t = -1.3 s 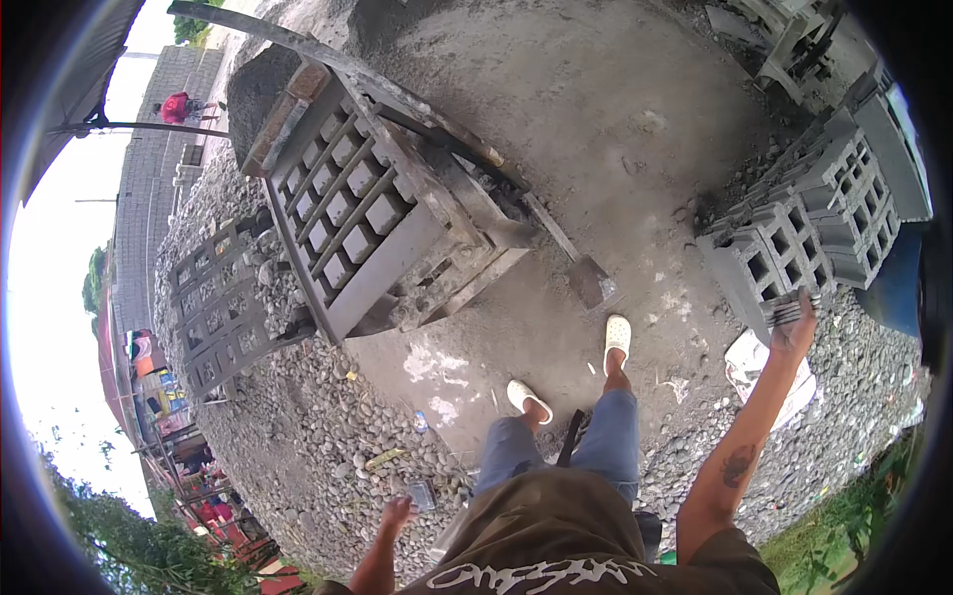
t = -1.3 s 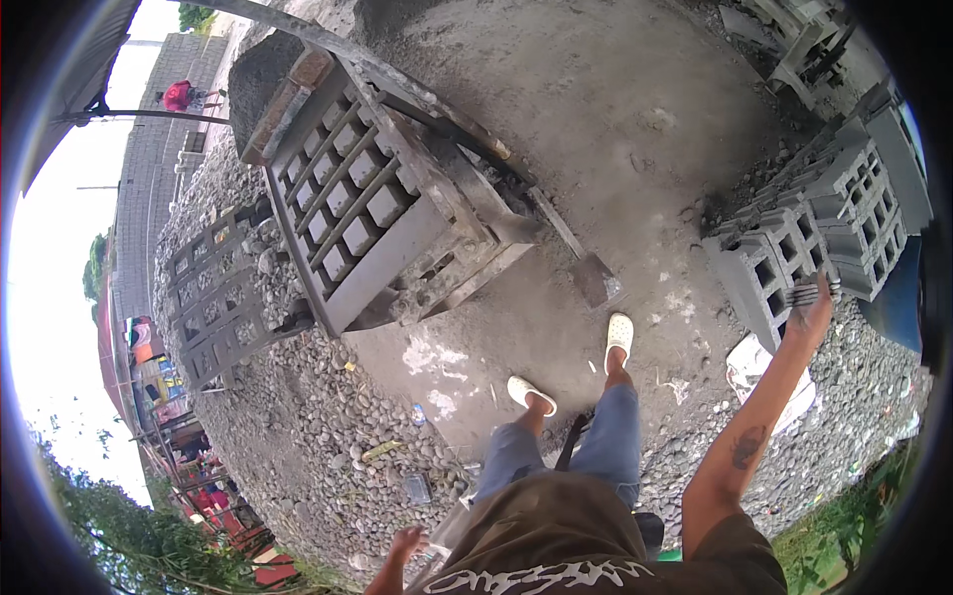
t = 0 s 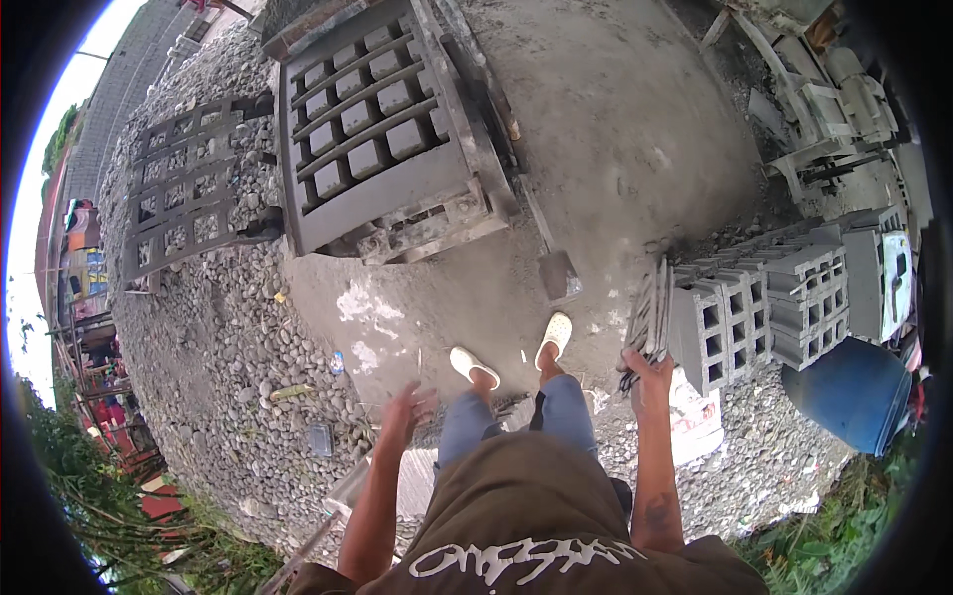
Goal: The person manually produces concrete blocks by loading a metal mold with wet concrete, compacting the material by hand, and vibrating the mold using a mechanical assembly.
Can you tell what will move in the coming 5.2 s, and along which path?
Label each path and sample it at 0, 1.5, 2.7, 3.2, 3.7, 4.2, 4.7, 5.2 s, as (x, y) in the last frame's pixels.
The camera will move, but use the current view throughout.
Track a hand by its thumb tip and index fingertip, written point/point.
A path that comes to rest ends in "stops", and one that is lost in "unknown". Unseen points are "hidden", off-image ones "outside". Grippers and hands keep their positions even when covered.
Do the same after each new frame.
stack of metal mold plates with three holes: (648, 320) (284, 295) (345, 67) (343, 75) (351, 100) (362, 142) (359, 162) (365, 170)
left hand: (408, 382)/(421, 383) (254, 275)/(279, 270) (181, 229)/(169, 228) stops
right hand: (631, 350)/(641, 338) (274, 311)/(292, 298) (358, 81)/(347, 78) (352, 86)/(343, 84) (360, 112)/(354, 110) (368, 170)/(360, 160) (354, 172)/(353, 145) (369, 175)/(368, 144)

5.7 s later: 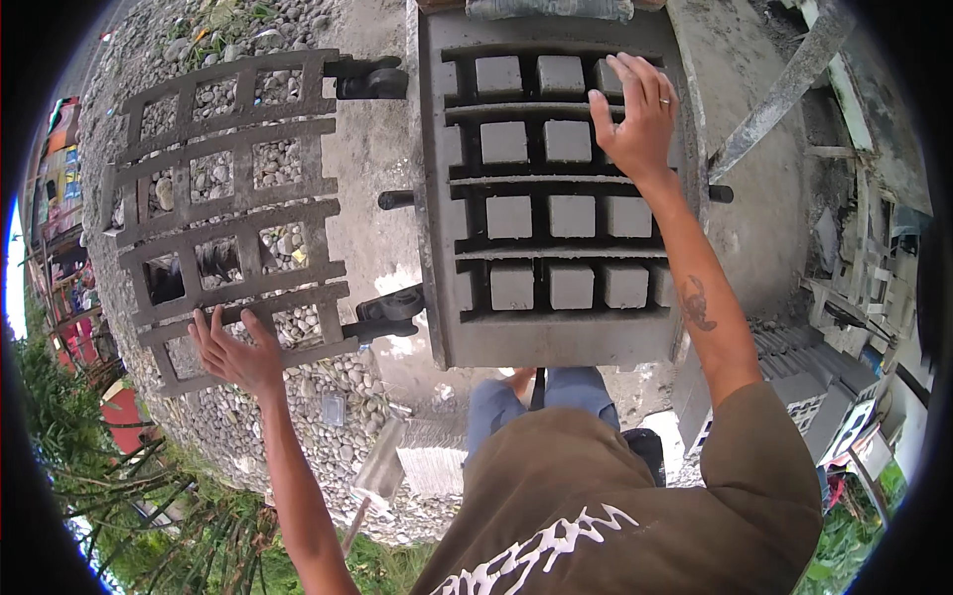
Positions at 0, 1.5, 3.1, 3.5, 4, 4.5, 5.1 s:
metal concrete feed box with handle: (543, 6) (565, 278) (635, 211) (575, 213) (593, 246) (587, 327) (572, 179)
left hand: (241, 311)/(214, 307) (262, 297)/(248, 303) (575, 358)/(564, 337) (548, 347)/(535, 346) (548, 343)/(541, 343) (550, 378)/(542, 371) (559, 296)/(548, 309)
right hand: (592, 99)/(607, 64) (529, 347)/(534, 332) unknown

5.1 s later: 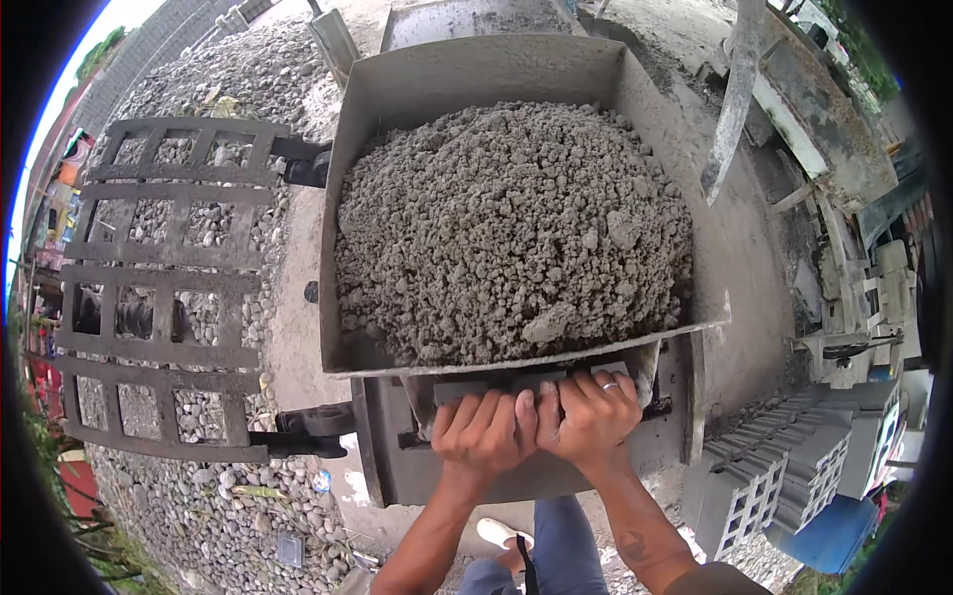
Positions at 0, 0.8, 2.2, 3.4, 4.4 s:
metal concrete feed box with handle: (514, 223) (548, 238) (523, 299) (514, 101) (539, 355)
left hand: (520, 391)/(509, 412) (532, 403)/(510, 415) (543, 472)/(526, 477) (516, 206)/(506, 230) (532, 516)/(513, 514)
right hand: (549, 387)/(562, 403) (553, 401)/(560, 400) (451, 332)/(485, 292) (557, 202)/(567, 222) (566, 509)/(575, 502)

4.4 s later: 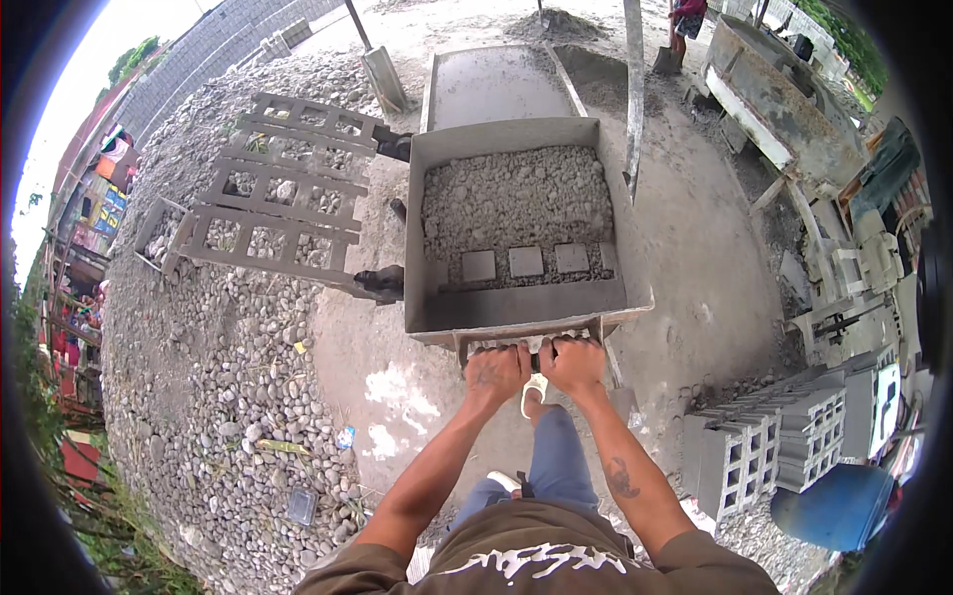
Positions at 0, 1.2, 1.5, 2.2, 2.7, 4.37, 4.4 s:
metal concrete feed box with handle: (518, 226) (504, 102) (516, 136) (523, 220) (501, 106) (506, 113) (503, 103)
left hand: (520, 340)/(510, 355) (501, 160)/(490, 182) (509, 210)/(496, 231) (519, 325)/(512, 338) (500, 161)/(497, 174) (501, 182)/(498, 197) (500, 159)/(497, 174)
right hand: (546, 343)/(555, 351) (518, 161)/(528, 176) (530, 211)/(539, 225) (547, 318)/(554, 329) (520, 161)/(528, 172) (524, 182)/(531, 192) (522, 159)/(528, 170)

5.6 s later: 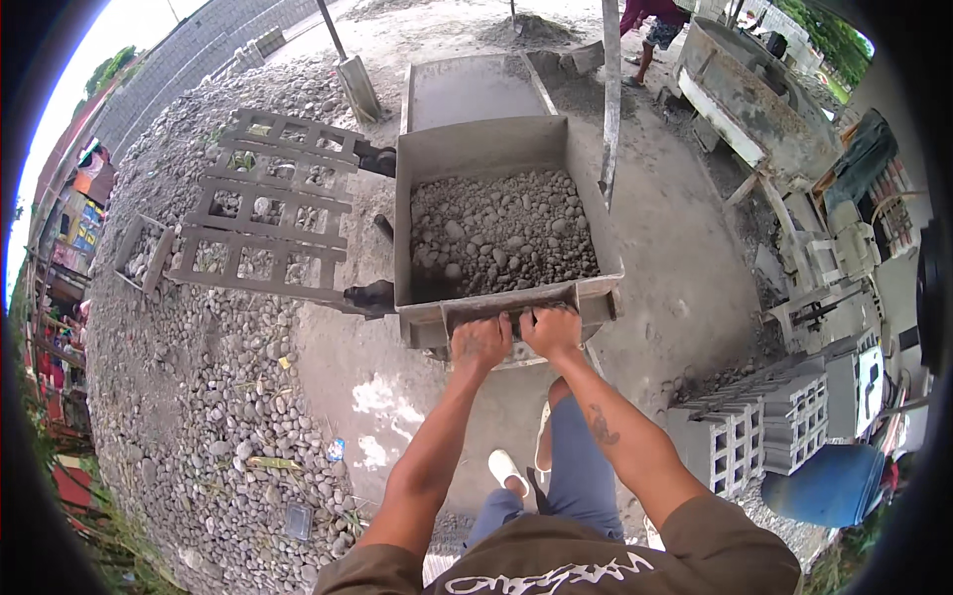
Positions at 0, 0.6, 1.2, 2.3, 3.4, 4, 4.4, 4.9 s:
large round cement-coated stone: hidden hidden hidden hidden hidden (420, 263) (431, 260) (420, 134)
right hand: (524, 313)/(533, 319) (524, 303)/(525, 309) (695, 552)/(687, 555) (667, 542)/(660, 543) (668, 529)/(664, 529) (553, 337)/(552, 324) (447, 287)/(446, 269) (449, 171)/(448, 160)

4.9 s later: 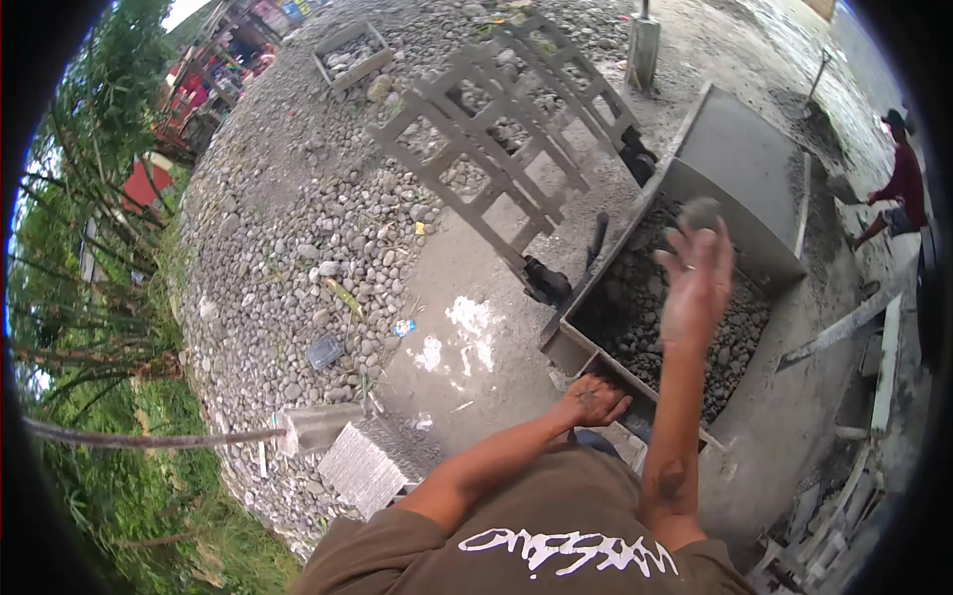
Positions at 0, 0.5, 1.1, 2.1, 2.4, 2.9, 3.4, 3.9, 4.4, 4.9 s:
metal concrete feed box with handle: (677, 305) (690, 312) stops
left hand: (626, 402)/(609, 405) (609, 400)/(602, 399) (620, 395)/(606, 396) (623, 389)/(611, 390) stops
right hand: (698, 275)/(702, 254) (579, 393)/(588, 373) (637, 403)/(634, 412) (642, 397)/(638, 405) stops

